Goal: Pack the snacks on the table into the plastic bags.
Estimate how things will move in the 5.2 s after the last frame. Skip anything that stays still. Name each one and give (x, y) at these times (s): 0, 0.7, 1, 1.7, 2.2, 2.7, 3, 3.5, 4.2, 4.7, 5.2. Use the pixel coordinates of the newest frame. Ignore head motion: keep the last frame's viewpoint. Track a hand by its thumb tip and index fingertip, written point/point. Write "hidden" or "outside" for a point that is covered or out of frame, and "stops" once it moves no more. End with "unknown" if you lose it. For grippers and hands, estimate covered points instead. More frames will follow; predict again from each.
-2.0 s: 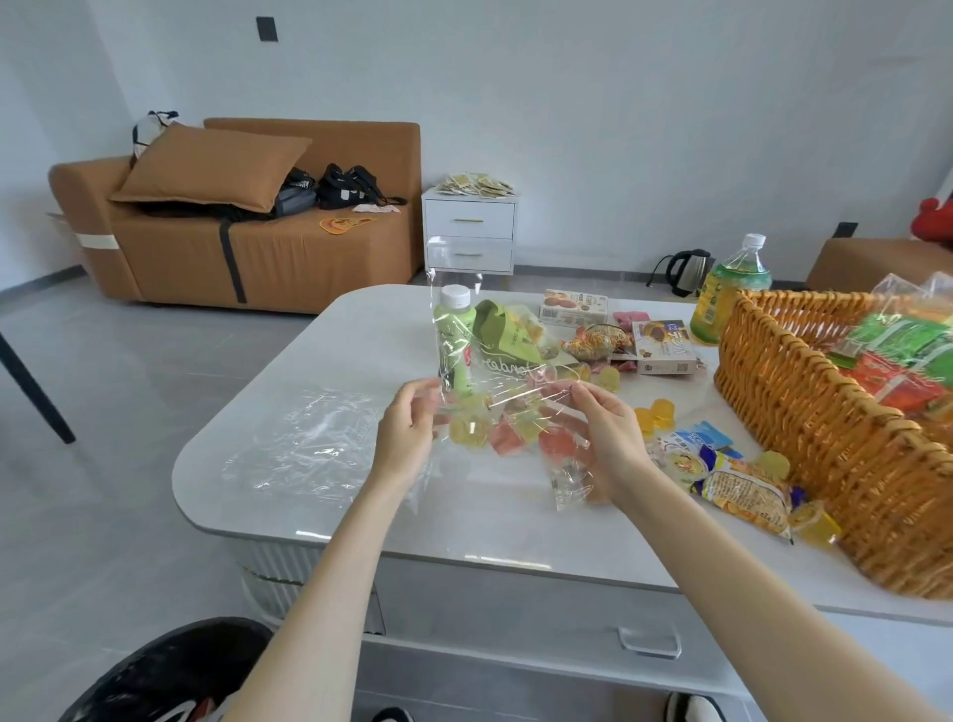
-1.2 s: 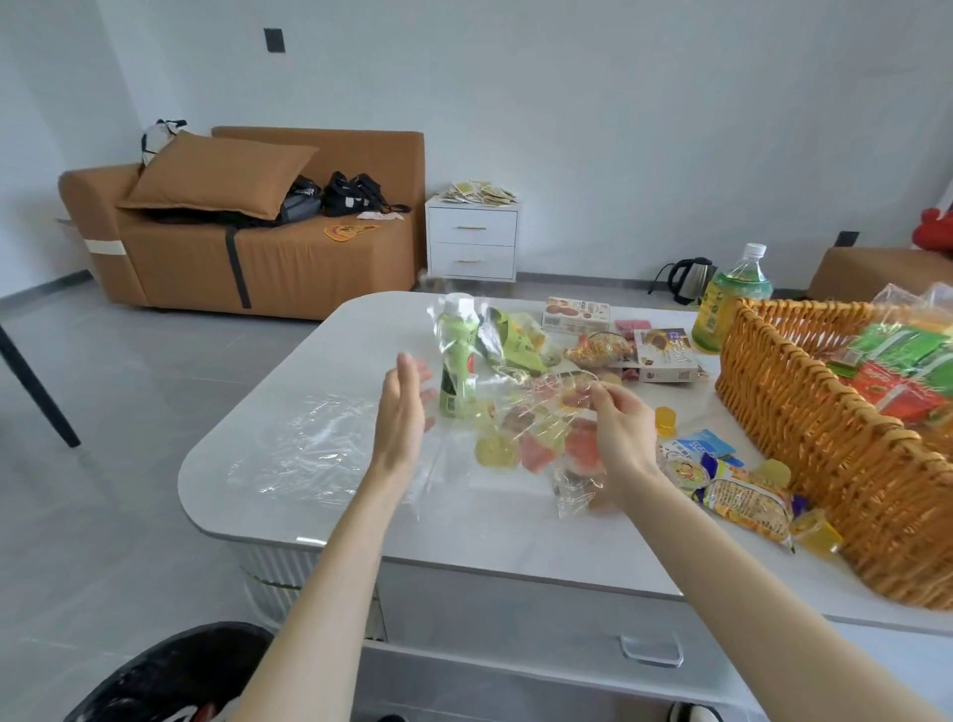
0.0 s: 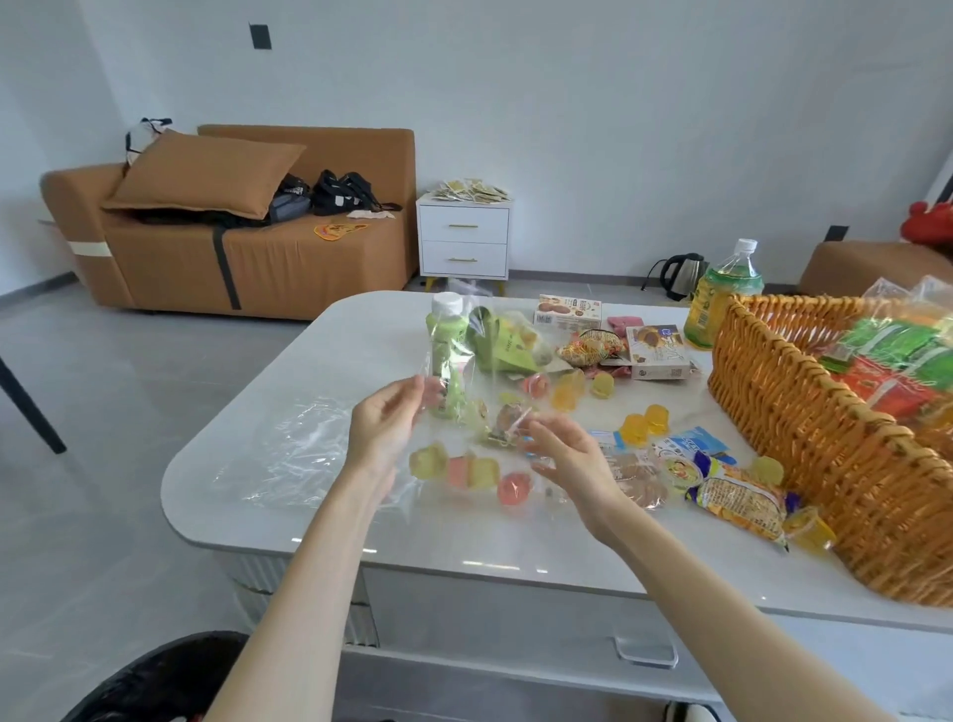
clear plastic bag of jelly cups: (479, 421) (489, 430) (491, 439) (498, 450) stops
pair of orange jelly cups: (643, 424) (643, 424) (643, 424) (643, 424) (644, 415) (708, 376) (726, 375) (709, 373) (782, 298) (650, 289) (627, 285)
pair of orange jelly cups: (566, 392) (566, 392) (566, 392) (566, 392) (566, 392) (566, 392) (578, 378) (585, 377) (674, 301) (498, 267) (504, 295)
left hand: (423, 374)/(439, 379) (421, 379)/(441, 390) (436, 399)/(439, 390) (550, 385)/(545, 352) (644, 440)/(646, 397) (612, 416)/(593, 379) (599, 394)/(572, 363) (575, 404)/(589, 372) (681, 287)/(678, 261) (515, 262)/(505, 232) (516, 300)/(524, 274)
right hand: (526, 418)/(515, 427) (547, 396)/(535, 395) (556, 379)/(537, 379) (666, 408)/(654, 393) (629, 417)/(637, 411) (680, 364)/(685, 369) (711, 356)/(712, 357) (704, 348)/(703, 354) (785, 293)/(753, 291) (653, 247)/(622, 276) (645, 242)/(607, 261)

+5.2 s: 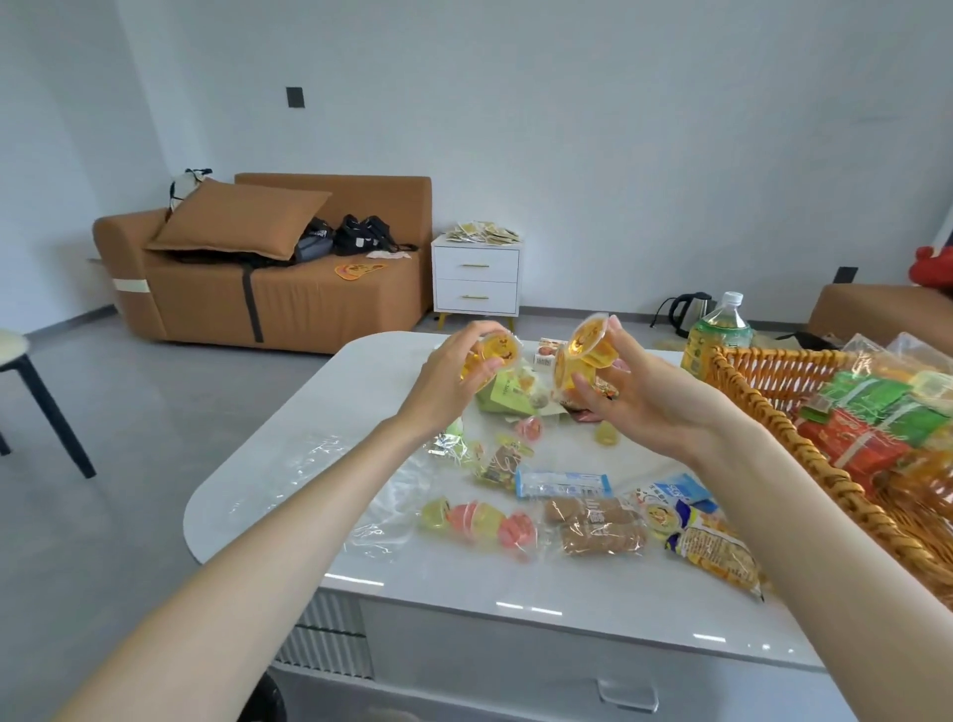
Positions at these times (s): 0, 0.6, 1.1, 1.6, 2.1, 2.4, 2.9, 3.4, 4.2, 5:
pair of orange jelly cups: (584, 357) (572, 372) (528, 354) (468, 385) (481, 518) (481, 518) hidden hidden hidden hidden
pair of orange jelly cups: (490, 354) (486, 407) (461, 415) (424, 455) (408, 409) (491, 361) (474, 415) (466, 487) hidden hidden
pink jelly cup: (527, 429) (527, 429) (527, 429) (527, 429) (527, 429) (527, 429) (527, 429) (527, 429) (527, 429) (559, 418)
green jelly cup: (606, 433) (606, 433) (606, 433) (606, 433) (606, 433) (606, 433) (606, 433) (606, 433) (606, 433) (630, 430)
left hand: (500, 359)/(508, 336) (484, 415)/(499, 397) (459, 417)/(481, 403) (424, 458)/(446, 439) (417, 403)/(423, 380) (501, 361)/(504, 334) (482, 433)/(492, 406) (449, 424)/(455, 425) (581, 455)/(576, 421) (533, 442)/(540, 419)
right hand: (603, 318)/(573, 332) (586, 341)/(562, 353) (535, 320)/(522, 342) (439, 358)/(449, 375) (495, 416)/(489, 426) (510, 465)/(509, 440) (513, 423)/(511, 426) (539, 408)/(531, 410) (662, 453)/(650, 436) (608, 446)/(603, 438)

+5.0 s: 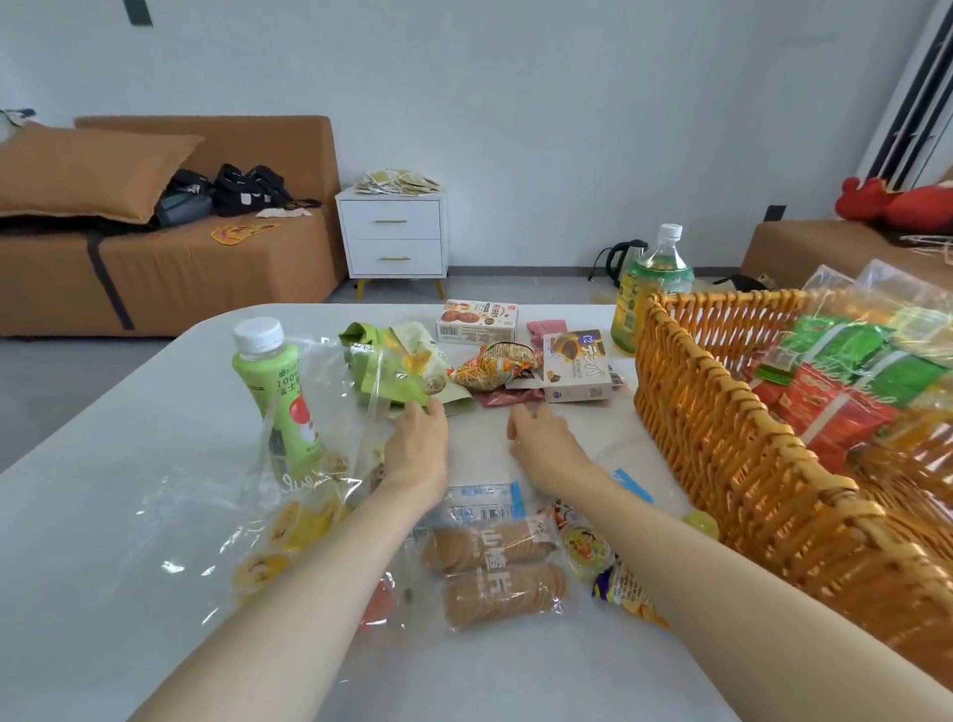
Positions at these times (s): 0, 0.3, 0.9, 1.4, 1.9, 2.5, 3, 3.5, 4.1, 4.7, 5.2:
clear plastic bag of jelly cups: (316, 499) (316, 499) (316, 499) (316, 499) (316, 499) (316, 499) (316, 499) (323, 511) (333, 517) (318, 546) (309, 553)
pink jelly cup: (451, 409) (468, 402) (545, 490) (571, 525) (572, 486) (178, 484) (124, 474) (88, 406) (108, 385) (269, 353) (282, 502)
green jelly cup: (545, 417) (557, 415) hidden hidden hidden (493, 468) (362, 313) (309, 381) hidden hidden hidden
green jelly cup: (585, 548) (585, 548) (585, 548) (587, 539) (603, 486) (234, 444) (168, 429) (132, 362) (158, 345) (297, 319) hidden
yellow jelly cup: hidden hidden hidden hidden (848, 703) (532, 670) (322, 319) hidden hidden hidden hidden
left hand: (420, 443)/(431, 410) (463, 420)/(462, 394) (545, 484)/(575, 482) (601, 576)/(587, 510) (629, 500)/(605, 473) (269, 461)/(243, 383) (206, 448)/(174, 365) (161, 359)/(125, 299) (175, 344)/(148, 290) (330, 313)/(318, 300) (322, 459)/(322, 378)
right hand: (523, 437)/(517, 426) (550, 393)/(557, 389) (715, 586)/(737, 599) (769, 641)/(755, 585) (725, 607)/(747, 570) (477, 475)/(513, 427) (341, 303)/(356, 295) (325, 444)/(294, 385) (365, 436)/(334, 335) (376, 451)/(431, 379) (357, 476)/(407, 412)

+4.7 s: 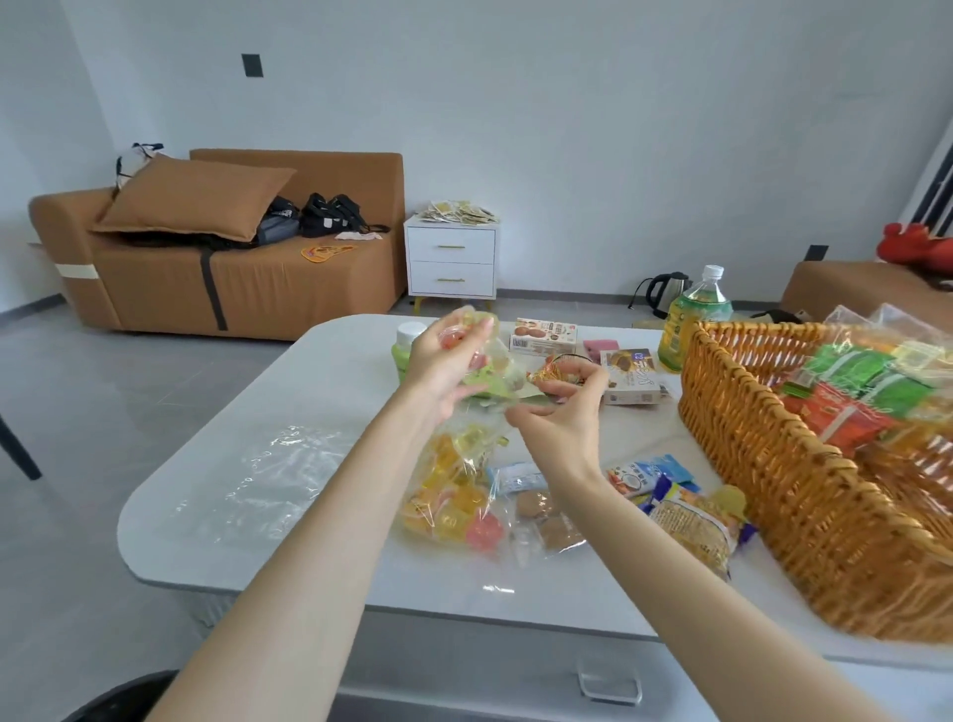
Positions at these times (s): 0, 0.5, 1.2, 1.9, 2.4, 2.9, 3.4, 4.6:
clear plastic bag of jelly cups: (462, 476) (457, 480) (455, 477) (591, 380) (634, 426) (656, 432) (656, 432) (640, 436)
pink jelly cup: (459, 342) (459, 435) (464, 511) hidden hidden hidden hidden hidden
green jelly cup: hidden hidden hidden hidden (512, 435) (512, 435) (442, 441) (524, 356)
left hand: (498, 320)/(478, 312) (492, 407)/(479, 362) (436, 441)/(424, 442) (583, 291)/(586, 296) (614, 350)/(634, 336) (432, 446)/(429, 418) (443, 455)/(456, 417) (544, 374)/(519, 327)
right hand: (520, 407)/(558, 364) (513, 419)/(546, 382) (502, 386)/(507, 397) (672, 327)/(660, 343) (696, 365)/(709, 363) (548, 436)/(540, 422) (499, 484)/(484, 451) (593, 447)/(581, 465)

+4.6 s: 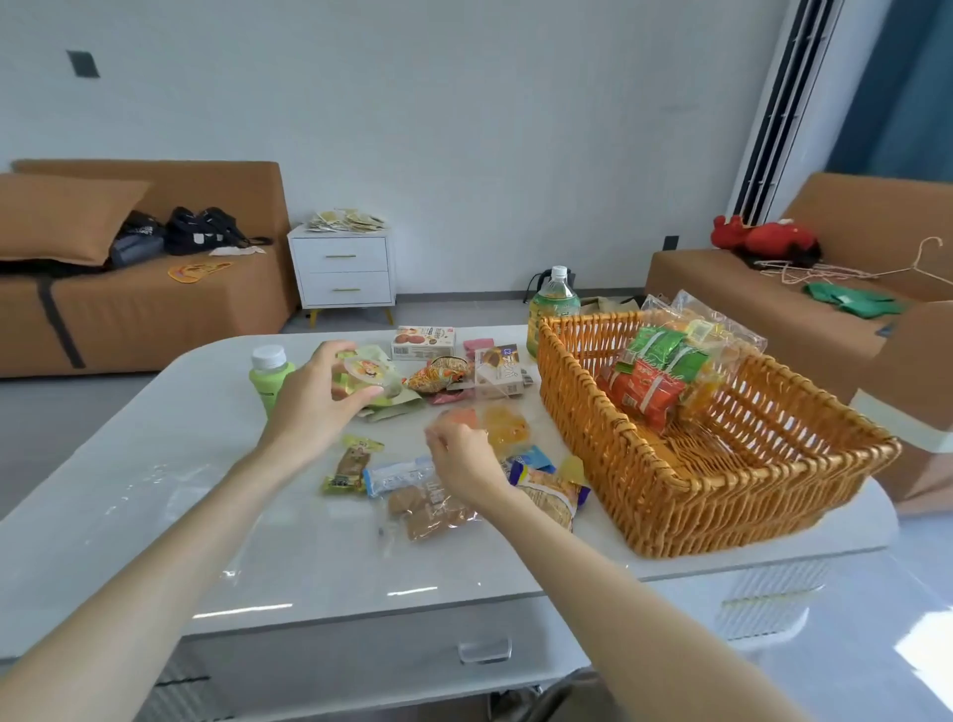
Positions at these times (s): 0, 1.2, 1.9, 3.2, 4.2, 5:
clear plastic bag of jelly cups: (494, 426) (498, 436) (486, 428) (456, 446) (471, 437) (469, 454)
green jelly cup: (362, 371) (449, 414) (486, 447) hidden hidden hidden
green jelly cup: (570, 470) hidden (519, 370) hidden hidden hidden
left hand: (381, 385)/(358, 344) (463, 420)/(449, 386) (501, 447)/(481, 434) (401, 482)/(432, 410) (411, 436)/(405, 442) (413, 442)/(417, 473)
right hand: (441, 443)/(433, 460) (587, 494)/(570, 464) (529, 360)/(510, 369) (485, 428)/(485, 407) (524, 430)/(528, 441) (524, 447)/(526, 461)

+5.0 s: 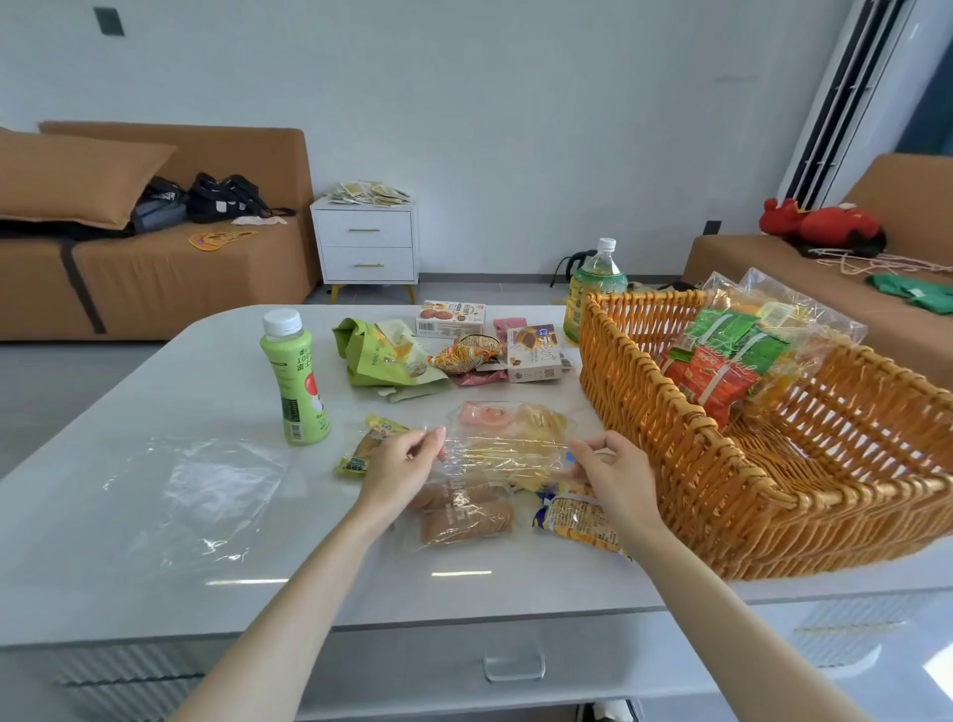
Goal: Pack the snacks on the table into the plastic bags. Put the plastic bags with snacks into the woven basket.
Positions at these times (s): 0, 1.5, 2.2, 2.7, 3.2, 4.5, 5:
clear plastic bag of jelly cups: (506, 444) (508, 441) (506, 384) (522, 381) (517, 363) (673, 365) (692, 365)
left hand: (442, 426)/(445, 462) (435, 471)/(469, 426) (453, 372)/(403, 354) (461, 346)/(513, 363) (461, 332)/(499, 335) (676, 387)/(654, 346) (589, 369)/(580, 334)
right hand: (570, 439)/(573, 455) (532, 525)/(530, 452) (532, 334)/(518, 343) (539, 280)/(534, 310) (572, 288)/(559, 298) (646, 377)/(633, 342) (666, 292)/(649, 273)

